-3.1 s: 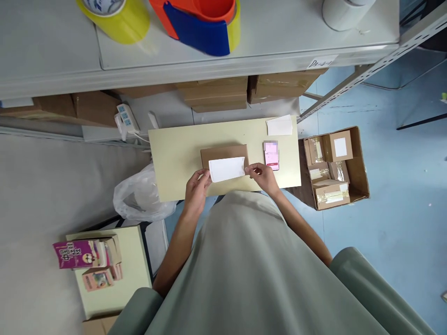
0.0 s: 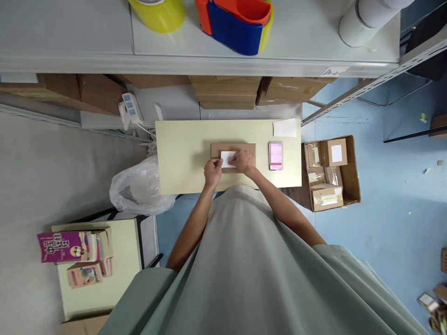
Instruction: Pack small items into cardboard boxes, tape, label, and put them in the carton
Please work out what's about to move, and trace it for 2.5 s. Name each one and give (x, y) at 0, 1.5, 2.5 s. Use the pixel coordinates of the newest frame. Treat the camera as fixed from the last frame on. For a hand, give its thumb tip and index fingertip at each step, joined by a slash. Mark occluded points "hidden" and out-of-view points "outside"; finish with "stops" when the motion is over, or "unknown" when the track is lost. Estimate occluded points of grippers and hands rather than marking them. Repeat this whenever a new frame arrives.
right hand: (230, 162)/(232, 163) (223, 156)/(226, 159) (247, 163)/(255, 157)

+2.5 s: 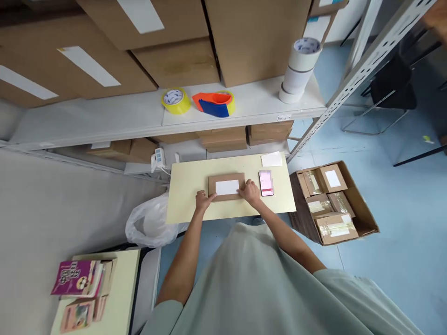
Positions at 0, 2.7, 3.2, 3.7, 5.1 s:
small brown cardboard box: (226, 186) (327, 182) (326, 175) (322, 181) (322, 181)
left hand: (219, 193)/(207, 191) (319, 178)/(319, 174) (317, 180)/(319, 172) (297, 219)/(290, 210) outside

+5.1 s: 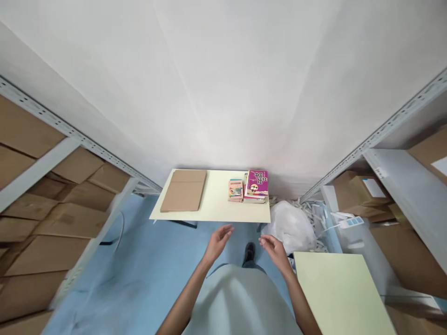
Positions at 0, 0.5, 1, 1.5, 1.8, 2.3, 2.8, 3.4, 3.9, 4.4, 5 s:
small peach picture book: (236, 189) (236, 189) (235, 188) (232, 188) (221, 190) (235, 182) (385, 327) outside outside outside outside
left hand: (233, 231)/(233, 226) (228, 208)/(226, 208) (234, 190)/(228, 190) (229, 191)/(228, 193) (219, 193)/(218, 196) (233, 184)/(229, 185) (389, 332)/(369, 317) outside outside outside outside
right hand: (262, 238)/(260, 237) (254, 210)/(252, 213) (246, 200)/(248, 204) (236, 206)/(238, 210) (234, 214)/(236, 218) (259, 240)/(258, 242) outside outside outside outside outside

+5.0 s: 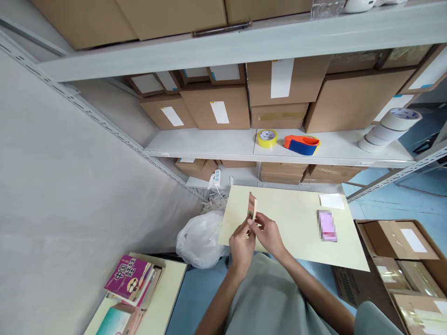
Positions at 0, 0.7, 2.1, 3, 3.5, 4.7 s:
small peach picture book: (251, 208) (246, 223) (248, 224) (249, 221) (255, 216) (254, 237)
left hand: (253, 226)/(256, 217) (235, 231)/(236, 226) (238, 229)/(238, 225) (242, 231)/(245, 226) (248, 229)/(243, 216) (248, 237)/(249, 237)
right hand: (249, 219)/(247, 218) (252, 223)/(252, 223) (260, 225)/(259, 220) (257, 223)/(257, 221) (260, 218)/(258, 213) (260, 236)/(261, 237)

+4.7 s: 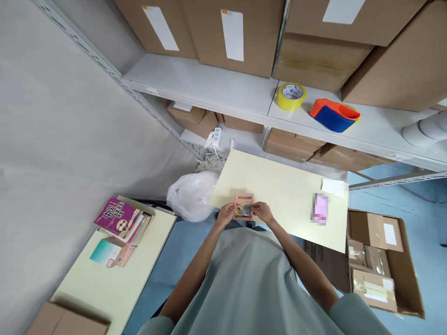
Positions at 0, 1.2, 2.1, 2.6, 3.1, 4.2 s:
small peach picture book: (244, 207) (239, 167) stops
white foam wrapping sheet: hidden hidden hidden (189, 196) (188, 183) (192, 191)
left hand: (239, 206)/(240, 207) (200, 198)/(200, 192) (203, 204)/(205, 205) (182, 190)/(188, 191) (183, 174)/(185, 174) (182, 191)/(185, 190)
right hand: (251, 207)/(252, 209) (211, 201)/(214, 202) (202, 204)/(204, 204) (199, 202)/(200, 201) (196, 203)/(196, 202) (199, 206)/(199, 206)

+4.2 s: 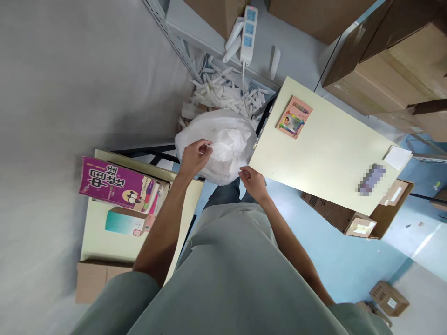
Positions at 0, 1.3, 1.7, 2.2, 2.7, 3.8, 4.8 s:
white foam wrapping sheet: (225, 149) (221, 150) (224, 150) (234, 136) (290, 149) (324, 164) (330, 159)
left hand: (210, 149)/(212, 146) (210, 160)/(211, 153) (190, 148)/(189, 145) (170, 110)/(164, 109) unknown
right hand: (240, 173)/(237, 171) (242, 150)/(233, 142) (267, 147)/(263, 143) (300, 145)/(303, 137) (379, 164)/(365, 168) (356, 179)/(351, 180) (326, 156)/(334, 144)

